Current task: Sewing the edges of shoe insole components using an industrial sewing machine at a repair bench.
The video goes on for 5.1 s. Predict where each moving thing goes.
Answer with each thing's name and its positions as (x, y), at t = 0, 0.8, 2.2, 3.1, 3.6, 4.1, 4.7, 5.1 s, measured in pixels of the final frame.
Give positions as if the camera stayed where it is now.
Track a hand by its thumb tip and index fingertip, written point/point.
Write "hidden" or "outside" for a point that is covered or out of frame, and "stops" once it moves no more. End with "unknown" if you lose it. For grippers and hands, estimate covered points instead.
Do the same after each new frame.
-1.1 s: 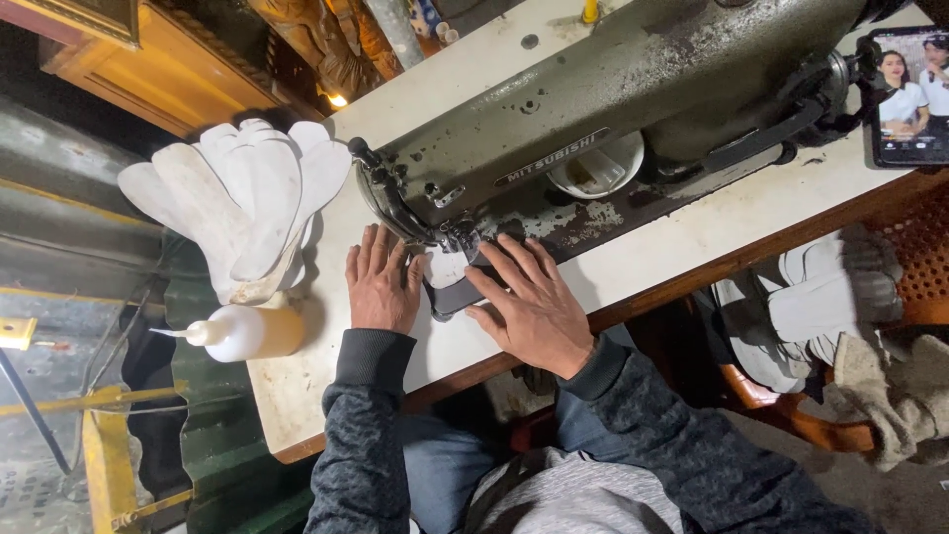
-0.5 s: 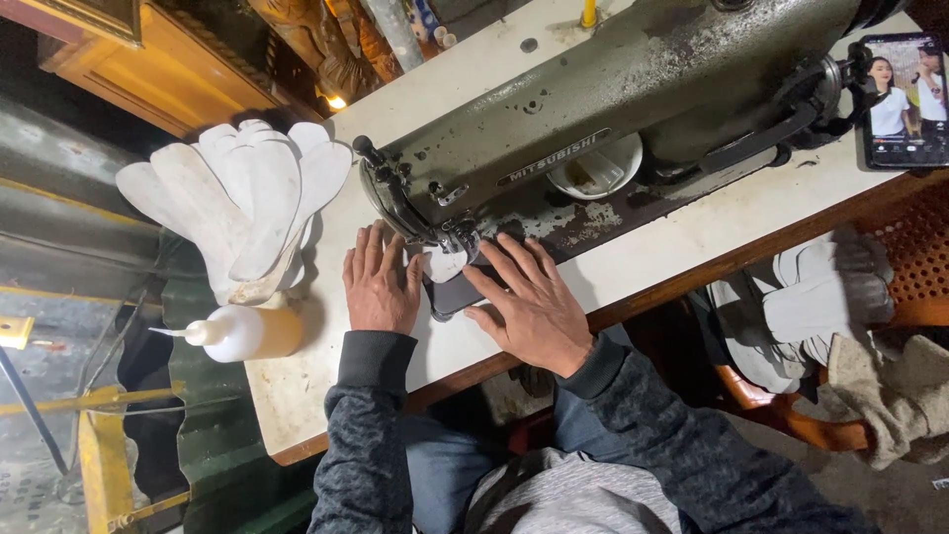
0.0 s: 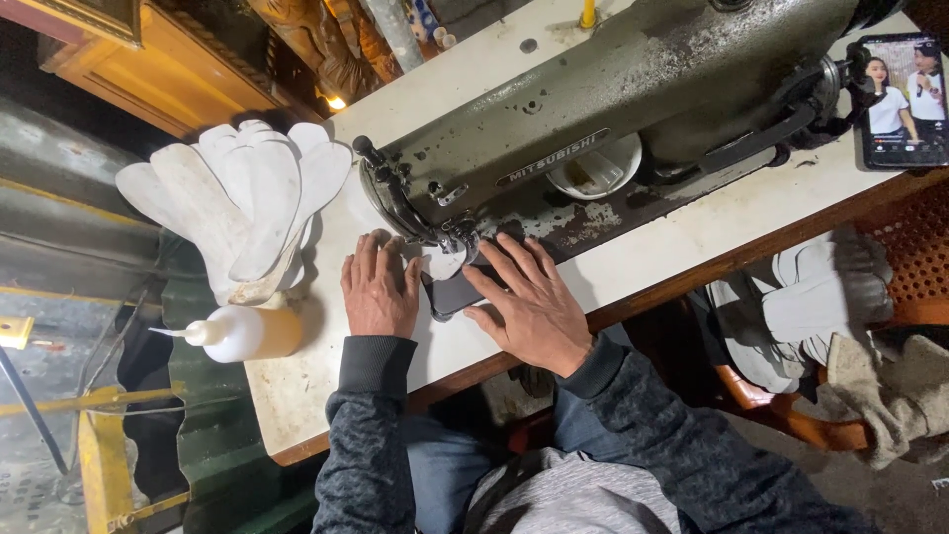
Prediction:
white shoe insole: (412, 255) (399, 274) (463, 306) (462, 305) (454, 300) (453, 296) (446, 290) (447, 284)
white shoe insole: hidden hidden hidden (827, 301) (870, 317) (853, 345) (475, 400) (442, 393)
left hand: (419, 259)/(397, 243) (423, 310)/(400, 291) (502, 395)/(477, 354) (484, 393)/(463, 352) (471, 387)/(455, 353) (470, 379)/(452, 347) (462, 387)/(475, 353) (443, 383)/(441, 345)
right hand: (468, 313)/(467, 273) (472, 315)/(471, 277) (655, 346)/(683, 309) (765, 308)/(767, 301) (911, 313)/(916, 324) (918, 398)/(896, 380) (493, 512)/(481, 445) (493, 358)/(484, 318)

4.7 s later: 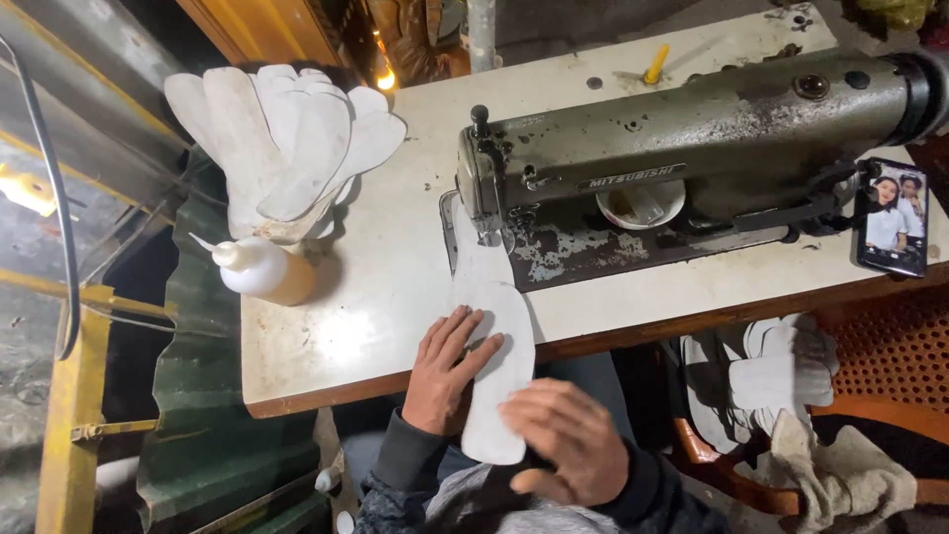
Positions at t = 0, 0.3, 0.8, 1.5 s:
white shoe insole: (483, 270) (487, 264) (497, 261) (506, 256)
white shoe insole: (498, 375) (461, 365) (459, 342) (453, 327)
left hand: (477, 365)/(496, 335) (463, 355)/(470, 319) (447, 327)/(451, 295) (453, 330)/(456, 294)
right hand: (513, 475)/(506, 414) (513, 344)/(515, 303) (502, 327)/(508, 282) (507, 305)/(517, 273)

